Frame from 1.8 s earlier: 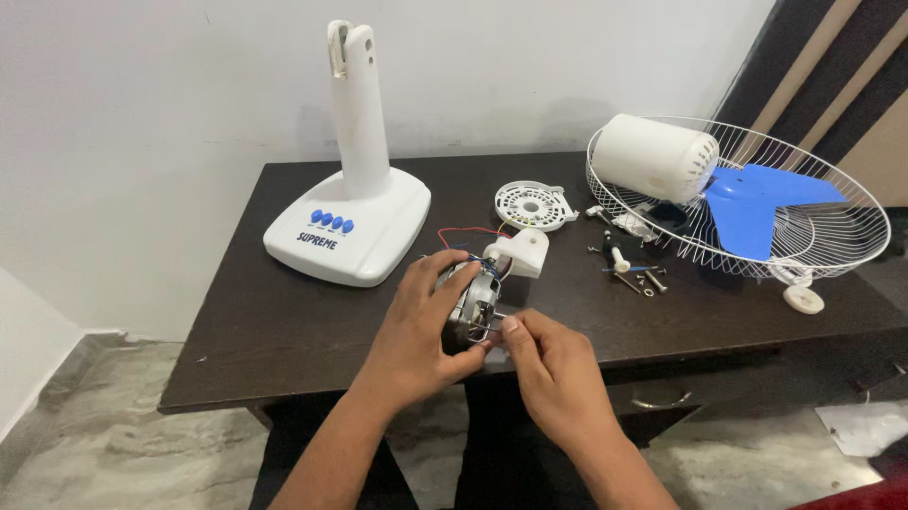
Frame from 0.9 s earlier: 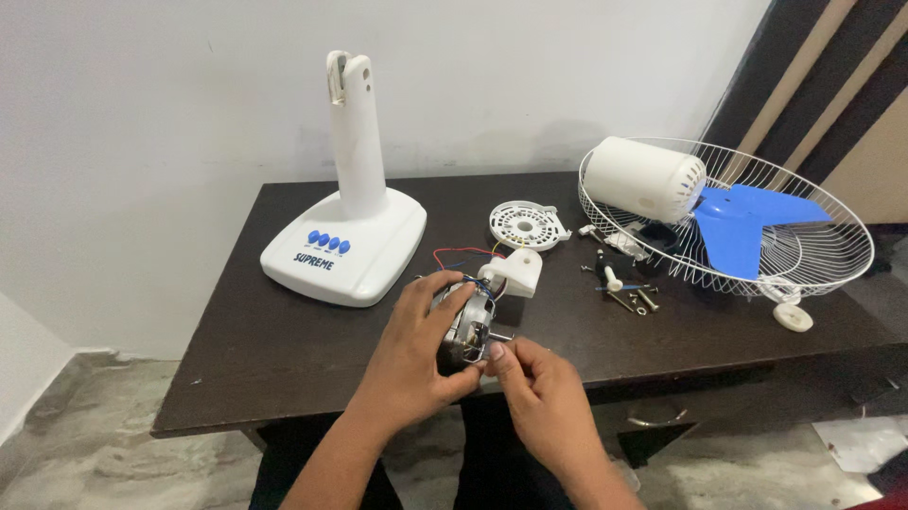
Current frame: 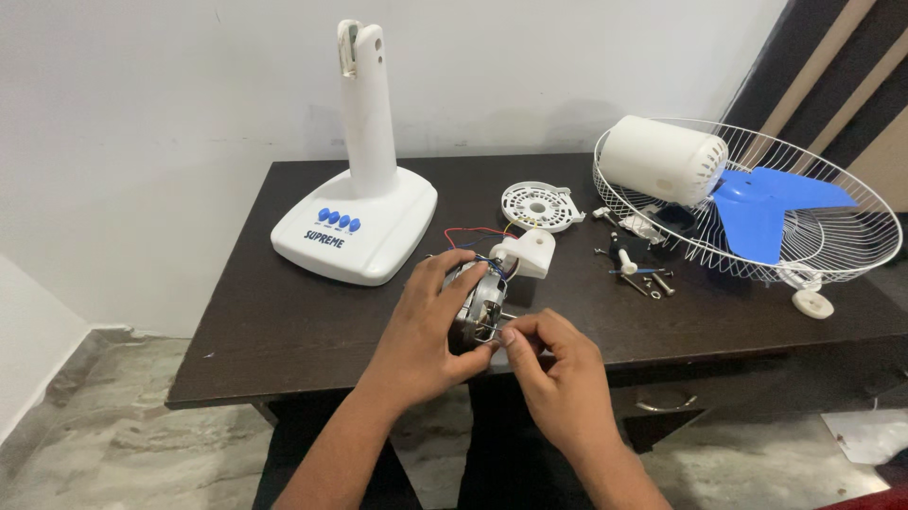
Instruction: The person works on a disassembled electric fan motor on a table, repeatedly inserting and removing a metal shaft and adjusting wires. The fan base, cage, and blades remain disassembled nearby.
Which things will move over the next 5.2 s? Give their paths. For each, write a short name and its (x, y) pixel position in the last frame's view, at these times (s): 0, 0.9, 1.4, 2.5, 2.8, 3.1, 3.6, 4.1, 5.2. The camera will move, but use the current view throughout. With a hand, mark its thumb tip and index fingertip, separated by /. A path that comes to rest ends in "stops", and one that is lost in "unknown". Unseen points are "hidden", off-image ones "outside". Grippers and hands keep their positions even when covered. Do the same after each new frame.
metal fan motor with white bracket and wires: (478, 306) (471, 295) stops
small thin blue tool: (491, 329) (492, 320) hidden (506, 299) (504, 296) (500, 298) (506, 301) stops
left hand: (491, 349)/(483, 269) (493, 344)/(430, 236) (494, 335)/(434, 252) (469, 310)/(457, 260) (468, 309)/(456, 258) (469, 308)/(457, 260) (468, 308)/(456, 259) (469, 310)/(457, 260) (492, 330)/(455, 256)
right hand: (508, 334)/(508, 336) (511, 323)/(513, 337) (525, 291)/(511, 295) (528, 309)/(522, 303) (532, 315)/(519, 304) (525, 313)/(518, 304) (525, 311)/(517, 306) (523, 303)/(519, 306) (535, 298)/(527, 309)

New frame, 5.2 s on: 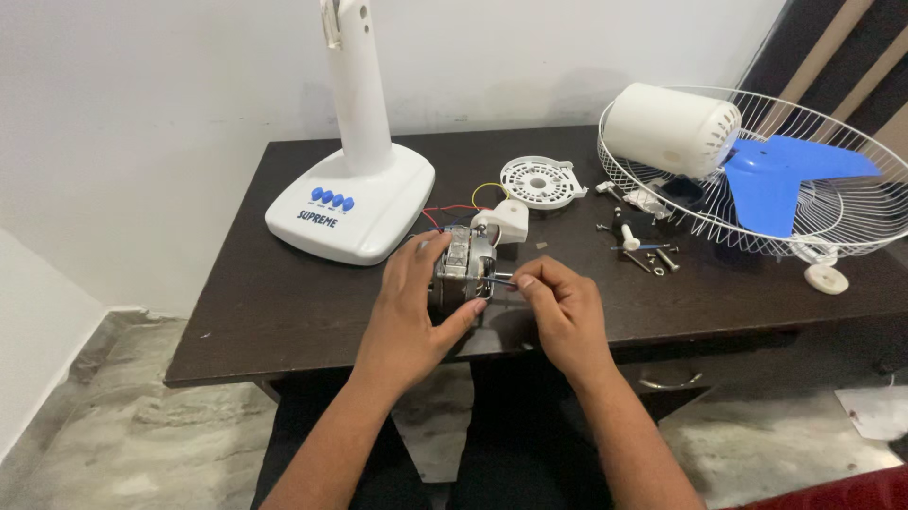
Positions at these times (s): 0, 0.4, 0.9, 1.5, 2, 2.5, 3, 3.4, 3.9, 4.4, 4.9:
small thin blue tool: (502, 282) (501, 279) (500, 281) (501, 284) (500, 282) (497, 280) (493, 282) (496, 282) (512, 286) (528, 290) hidden
right hand: (527, 276)/(519, 287) (524, 272)/(511, 290) (518, 294)/(516, 284) (524, 281)/(515, 285) (518, 296)/(518, 290) (514, 282)/(518, 286) (509, 273)/(501, 299) (510, 298)/(504, 279) (562, 275)/(557, 258) (497, 279)/(488, 266) (480, 269)/(488, 282)

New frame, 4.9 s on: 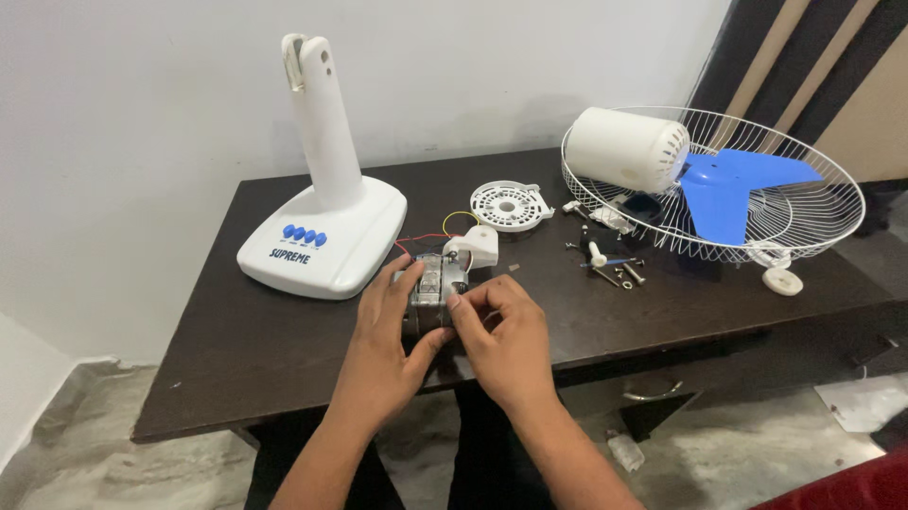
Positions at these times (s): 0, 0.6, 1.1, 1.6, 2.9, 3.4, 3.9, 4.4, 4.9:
left hand: (444, 336)/(416, 263) (446, 335)/(416, 262) (445, 338)/(415, 265) (447, 339)/(417, 264) outside/(343, 486) outside/(342, 492) (357, 449)/(360, 451) outside outside

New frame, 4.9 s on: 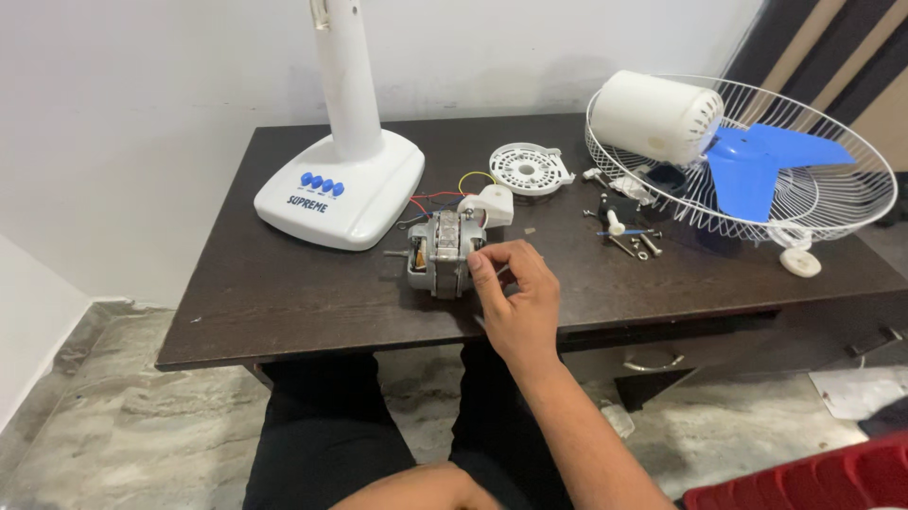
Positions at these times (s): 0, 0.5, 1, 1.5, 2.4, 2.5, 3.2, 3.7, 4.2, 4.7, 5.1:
left hand: outside/(483, 493) (437, 285)/(384, 201) (459, 286)/(434, 213) (459, 285)/(433, 217) (459, 295)/(437, 224) (458, 294)/(437, 227) (457, 301)/(437, 231) stops
right hand: (472, 258)/(479, 263) (476, 270)/(480, 263) (478, 273)/(478, 265) (470, 278)/(479, 260) (471, 280)/(473, 271) (471, 281)/(474, 265) (472, 270)/(474, 277) (474, 277)/(473, 271) (482, 273)/(485, 264) (481, 268)/(484, 263) (473, 282)/(480, 264)

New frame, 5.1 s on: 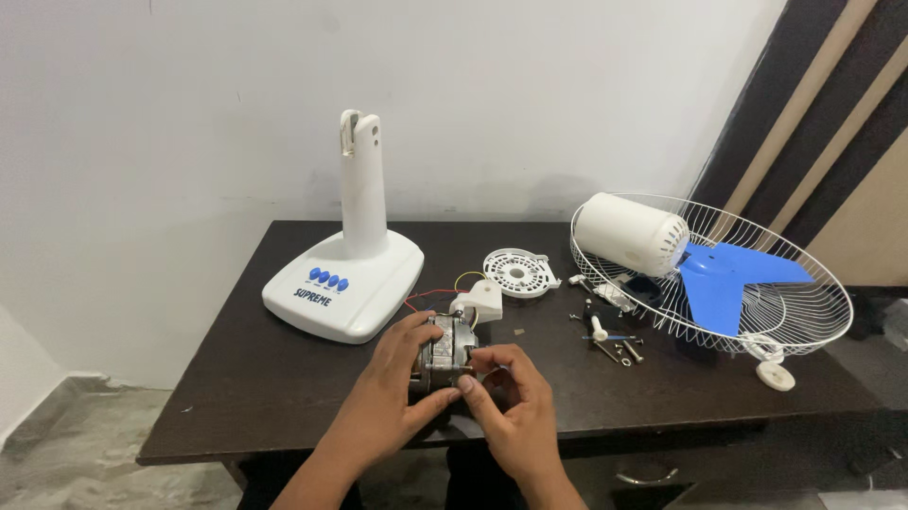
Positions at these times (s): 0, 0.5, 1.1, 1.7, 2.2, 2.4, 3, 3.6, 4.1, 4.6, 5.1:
right hand: (467, 377)/(474, 360) (469, 373)/(473, 364) (469, 364)/(473, 372) (470, 364)/(475, 373) (471, 367)/(478, 376) (469, 373)/(479, 367) (470, 376)/(476, 366) (473, 364)/(479, 363) (466, 369)/(478, 367) (470, 361)/(485, 376) (474, 365)/(483, 377)

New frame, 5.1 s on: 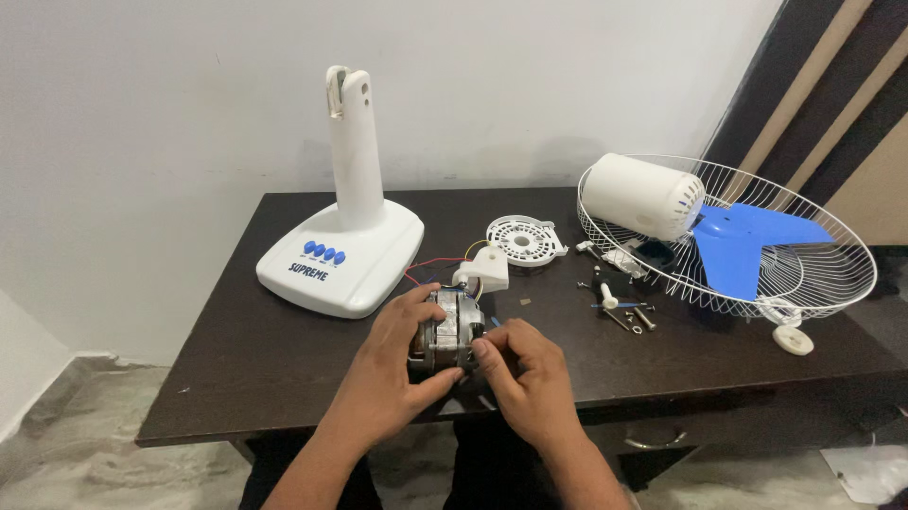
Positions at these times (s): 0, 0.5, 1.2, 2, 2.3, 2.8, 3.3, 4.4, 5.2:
left hand: (455, 380)/(439, 313) (463, 379)/(449, 310) (461, 376)/(462, 307) (465, 384)/(465, 308) (466, 379)/(464, 303) (467, 386)/(471, 300) (468, 382)/(478, 296) (474, 386)/(479, 305) (468, 378)/(464, 278)
right hand: (479, 343)/(489, 355) (480, 340)/(490, 357) (479, 345)/(487, 358) (481, 346)/(485, 352) (481, 340)/(488, 341) (486, 345)/(492, 337) (493, 332)/(499, 326) (492, 342)/(499, 337) (548, 322)/(535, 304)

